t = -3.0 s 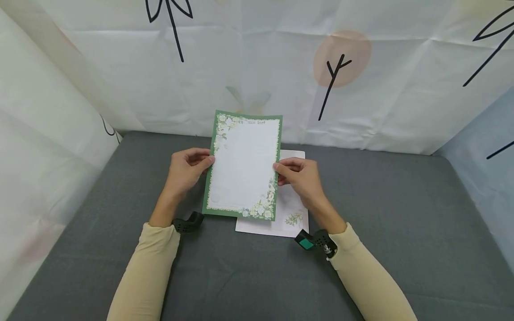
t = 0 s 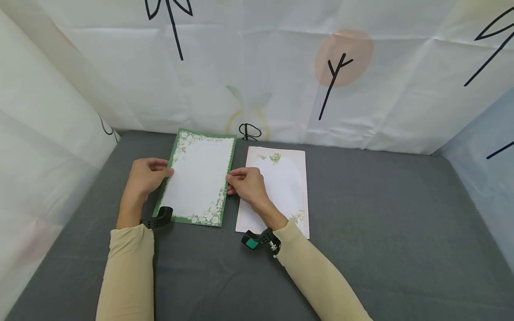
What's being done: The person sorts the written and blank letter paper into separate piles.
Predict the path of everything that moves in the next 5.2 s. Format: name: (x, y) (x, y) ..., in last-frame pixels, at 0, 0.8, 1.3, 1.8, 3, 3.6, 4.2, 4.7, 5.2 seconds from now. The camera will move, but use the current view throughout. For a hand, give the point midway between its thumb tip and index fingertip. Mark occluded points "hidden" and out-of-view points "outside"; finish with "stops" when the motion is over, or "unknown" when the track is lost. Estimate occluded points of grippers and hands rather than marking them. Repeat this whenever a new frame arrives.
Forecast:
left hand: (167, 167) (170, 171) (169, 172) (167, 171) (207, 167) (228, 174) (236, 177) (242, 180) (243, 182)
right hand: (224, 177) (227, 180) (227, 180) (227, 180) (240, 176) (261, 179) (286, 184) (299, 185) (305, 187)

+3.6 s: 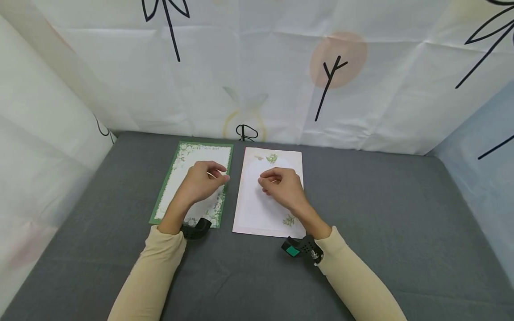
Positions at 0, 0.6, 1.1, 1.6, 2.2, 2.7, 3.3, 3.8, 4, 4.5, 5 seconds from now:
left hand: (225, 175) (234, 178) (239, 181) (240, 182) (241, 185) (242, 183) (243, 180) stops
right hand: (258, 180) (282, 185) (295, 186) (302, 187) (301, 189) (301, 189) (301, 190) (301, 189) stops

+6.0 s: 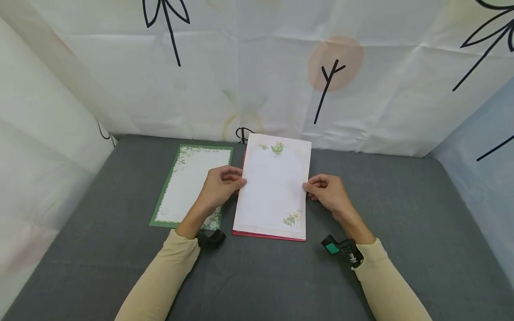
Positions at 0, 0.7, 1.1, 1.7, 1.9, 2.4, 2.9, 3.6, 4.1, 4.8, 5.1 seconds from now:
pale pink floral letter paper: (275, 185) (289, 184) (305, 183) (335, 180) (340, 181) (342, 184) (346, 189) (350, 195) stops
left hand: (243, 178) (257, 180) (272, 177) (301, 173) (306, 173) (309, 179) (312, 186) (318, 194) (322, 198) stops
right hand: (304, 187) (321, 183) (338, 180) (368, 175) (373, 175) (374, 180) (379, 182) (381, 188) (382, 191) stops

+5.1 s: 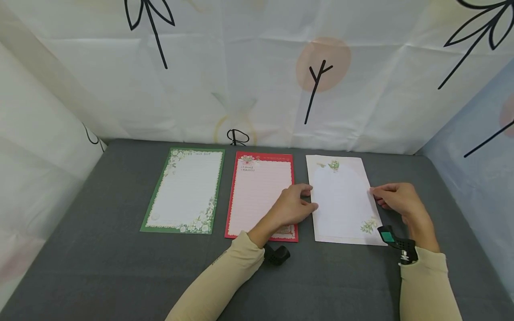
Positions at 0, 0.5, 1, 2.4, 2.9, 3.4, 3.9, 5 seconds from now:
left hand: (315, 197) (310, 192) (289, 179) (234, 176) (235, 179) stops
right hand: (373, 191) (370, 187) (356, 183) (300, 184) (298, 186) (298, 186) (296, 188) (293, 189)

